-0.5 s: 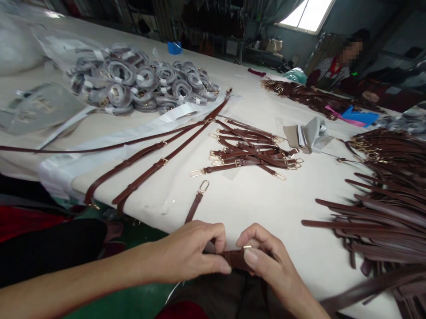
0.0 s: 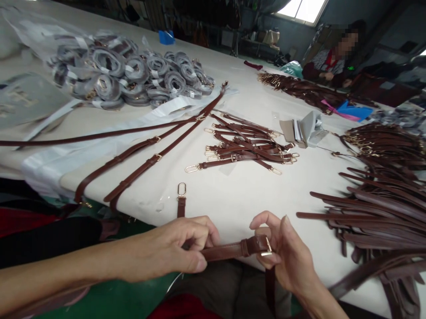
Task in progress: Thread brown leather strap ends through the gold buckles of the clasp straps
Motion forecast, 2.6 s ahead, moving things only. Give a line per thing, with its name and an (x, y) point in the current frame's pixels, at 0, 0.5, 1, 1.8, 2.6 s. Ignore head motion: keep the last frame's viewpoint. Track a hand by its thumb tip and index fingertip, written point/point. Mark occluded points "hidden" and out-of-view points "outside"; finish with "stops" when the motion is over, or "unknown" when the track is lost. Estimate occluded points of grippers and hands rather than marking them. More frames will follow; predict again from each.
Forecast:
long brown leather strap: (270, 284) (265, 270) (264, 281) (252, 258) (243, 264)
short brown clasp strap with gold buckle: (182, 213) (195, 234) (217, 239) (215, 245) (212, 250)
left hand: (206, 269)/(187, 256) (214, 244)/(195, 242) (244, 262)/(250, 237) (219, 259)/(222, 246) (221, 264)/(219, 252)
right hand: (282, 216)/(257, 232) (247, 232)/(249, 260) (246, 227)/(256, 250) (235, 247)/(243, 270) (230, 253)/(237, 276)

